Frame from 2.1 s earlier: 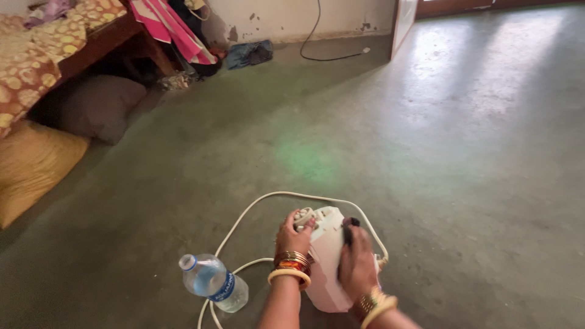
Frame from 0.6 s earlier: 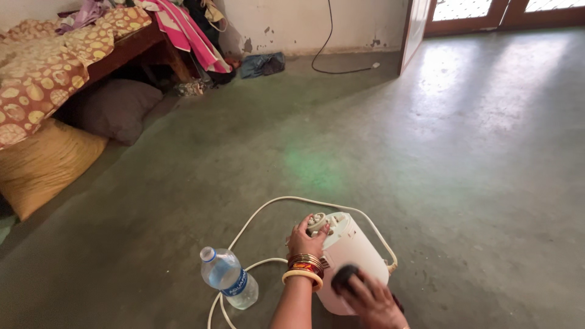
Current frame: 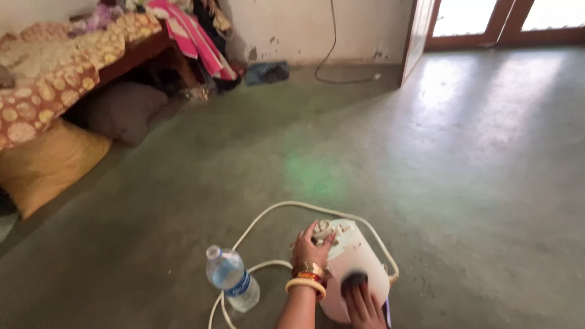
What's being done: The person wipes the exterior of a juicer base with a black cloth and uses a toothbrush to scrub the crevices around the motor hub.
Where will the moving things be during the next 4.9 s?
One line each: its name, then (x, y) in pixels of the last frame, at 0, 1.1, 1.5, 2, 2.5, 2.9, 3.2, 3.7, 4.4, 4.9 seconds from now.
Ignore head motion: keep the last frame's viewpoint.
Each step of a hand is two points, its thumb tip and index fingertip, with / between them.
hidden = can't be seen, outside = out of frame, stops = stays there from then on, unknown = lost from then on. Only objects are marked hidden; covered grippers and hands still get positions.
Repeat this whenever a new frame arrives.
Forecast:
pink and white juicer base: (352, 265) (349, 288) (343, 292) (349, 290) (342, 290) (342, 288) (344, 293) (353, 289) (347, 292) (346, 288)
black cloth: (354, 283) (380, 312) (391, 254) (368, 265) (368, 270) (387, 281) (321, 250) (298, 281) outside hidden
left hand: (335, 236)/(317, 220) (353, 288)/(321, 239) (306, 254)/(296, 242) (352, 267)/(329, 248) (293, 269)/(296, 255) (291, 277)/(302, 263) (293, 282)/(307, 265) (283, 283)/(312, 269) (336, 307)/(304, 290) (339, 294)/(306, 279)
right hand: (355, 303)/(347, 275) (379, 273)/(371, 280) (393, 235)/(387, 230) (381, 280)/(356, 261) (369, 264)/(361, 240) (386, 271)/(375, 261) (317, 242)/(319, 228) (313, 314)/(297, 287) outside (387, 293)/(391, 293)

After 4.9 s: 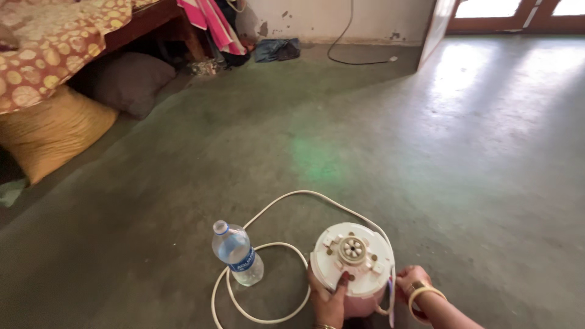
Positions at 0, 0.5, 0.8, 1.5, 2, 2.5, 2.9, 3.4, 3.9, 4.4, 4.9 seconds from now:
pink and white juicer base: (353, 270) (355, 268) (355, 266) (375, 293) (374, 287) (373, 285) (376, 285) (376, 284) (377, 286) stops
purple and white toothbrush: (392, 294) (422, 241) (374, 223) (419, 290) (389, 246) (388, 238) (391, 220) (367, 222) (321, 202) hidden hidden
left hand: (346, 275)/(314, 258) (345, 274)/(317, 254) (337, 264)/(316, 248) (348, 264)/(343, 257) (347, 260)/(344, 251) (350, 260)/(345, 250) (352, 259)/(347, 250) (353, 259)/(346, 249) (355, 256)/(346, 249) (357, 255)/(349, 252) (360, 257)/(350, 251)
right hand: (392, 277)/(396, 278) (415, 246)/(416, 249) (382, 222)/(375, 229) (421, 286)/(413, 292) (402, 251)/(396, 260) (400, 244)/(396, 242) (406, 226)/(404, 223) (382, 231)/(379, 227) (366, 236)/(370, 233) (357, 241)/(353, 238) (361, 249)/(347, 255)

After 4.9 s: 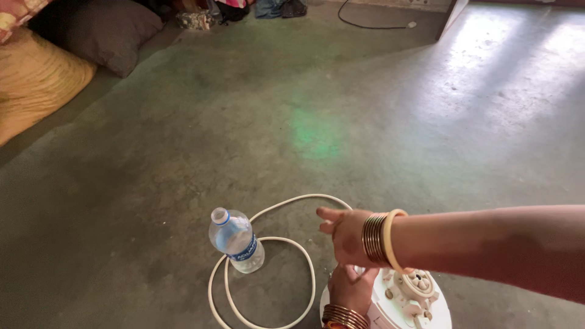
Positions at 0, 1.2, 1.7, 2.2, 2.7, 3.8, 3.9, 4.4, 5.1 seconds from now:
pink and white juicer base: (397, 298) (399, 297) (398, 298) (399, 298) (400, 300) (393, 288) (394, 289) (391, 293) (394, 282)
purple and white toothbrush: hidden hidden hidden hidden hidden (412, 232) (405, 233) (403, 258) (379, 219)
left hand: (379, 264)/(365, 253) (379, 265)/(372, 259) (377, 263)/(366, 262) (378, 263)/(369, 256) (379, 265)/(370, 255) (378, 252)/(378, 231) (383, 249)/(382, 233) (395, 258)/(398, 247) (372, 263)/(376, 247)
right hand: (388, 260)/(368, 264) (380, 243)/(372, 236) (381, 246)/(367, 241) (365, 243)/(359, 240) (372, 246)/(368, 245) (417, 240)/(407, 234) (405, 244)/(399, 238) (395, 270)/(394, 259) (413, 228)/(405, 222)

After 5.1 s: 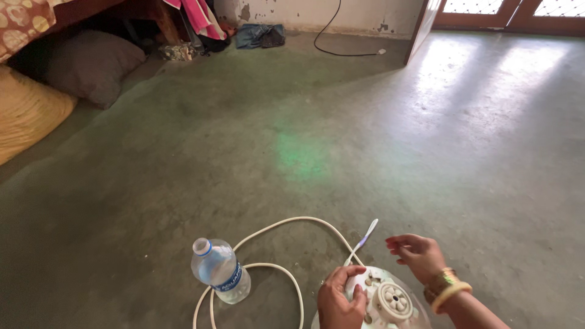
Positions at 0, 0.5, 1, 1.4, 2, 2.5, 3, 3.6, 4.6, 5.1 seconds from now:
pink and white juicer base: (380, 306) (374, 290) (381, 297) (375, 313) (364, 328) outside outside outside stops
purple and white toothbrush: (361, 242) (358, 239) (363, 237) (388, 288) (349, 283) (338, 283) (333, 285) (329, 288) (335, 293) (325, 289)
left hand: (357, 288)/(360, 271) (360, 284)/(361, 273) (362, 270)/(339, 241) (353, 270)/(356, 262) (331, 279)/(323, 275) (333, 280)/(328, 271) (324, 277)/(323, 269) (319, 278)/(317, 270) (332, 283)/(327, 278) (316, 281)/(313, 274)
right hand: (397, 247)/(389, 241) (360, 250)/(353, 248) (375, 242)/(364, 239) (383, 302)/(384, 274) (380, 305)/(382, 278) (391, 305)/(393, 271) (382, 313)/(381, 273) (380, 315)/(382, 278) stops

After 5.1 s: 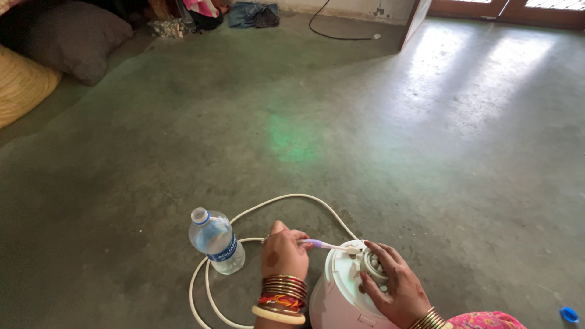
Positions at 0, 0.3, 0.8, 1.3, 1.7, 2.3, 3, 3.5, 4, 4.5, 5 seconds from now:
pink and white juicer base: (352, 291) (353, 291) (351, 289) (351, 289) (349, 290) (352, 288) (349, 290) (351, 291) (349, 291) (351, 293) (356, 308)
purple and white toothbrush: (317, 243) (320, 244) (317, 242) (322, 243) (318, 245) (323, 244) (323, 247) (302, 243) (312, 253) (296, 228) (311, 263)
left hand: (307, 244)/(305, 238) (313, 244)/(308, 239) (306, 243)/(304, 238) (311, 246)/(309, 236) (311, 246)/(307, 242) (317, 246)/(314, 242) (318, 251)/(314, 243) (295, 244)/(291, 240) (307, 253)/(298, 249) (287, 237)/(283, 232) (294, 270)/(299, 260)

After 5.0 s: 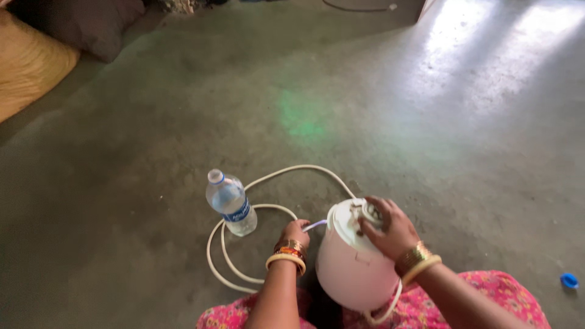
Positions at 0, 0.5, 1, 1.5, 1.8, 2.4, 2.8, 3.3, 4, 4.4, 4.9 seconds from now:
black cloth: (324, 309) (328, 321) (334, 219) (360, 212) (364, 213) (358, 210) (348, 209) (338, 207) (345, 243) (354, 253) (379, 274)
purple and white toothbrush: (318, 223) (320, 238) stops
left hand: (302, 231)/(307, 222) (311, 299)/(311, 296) (326, 209)/(324, 196) (349, 214)/(358, 208) (354, 214)/(355, 218) (347, 211)/(358, 202) (316, 217)/(323, 215) (329, 216)/(332, 209) (338, 243)/(338, 228) (351, 246)/(347, 232) (366, 280)/(375, 262)
right hand: (361, 220)/(368, 198) (362, 219)/(368, 199) (361, 229)/(368, 202) (363, 232)/(368, 201) (363, 232)/(366, 200) (361, 233)/(365, 201) (361, 236)/(365, 203) (363, 240)/(366, 209) (361, 234)/(364, 206) stops

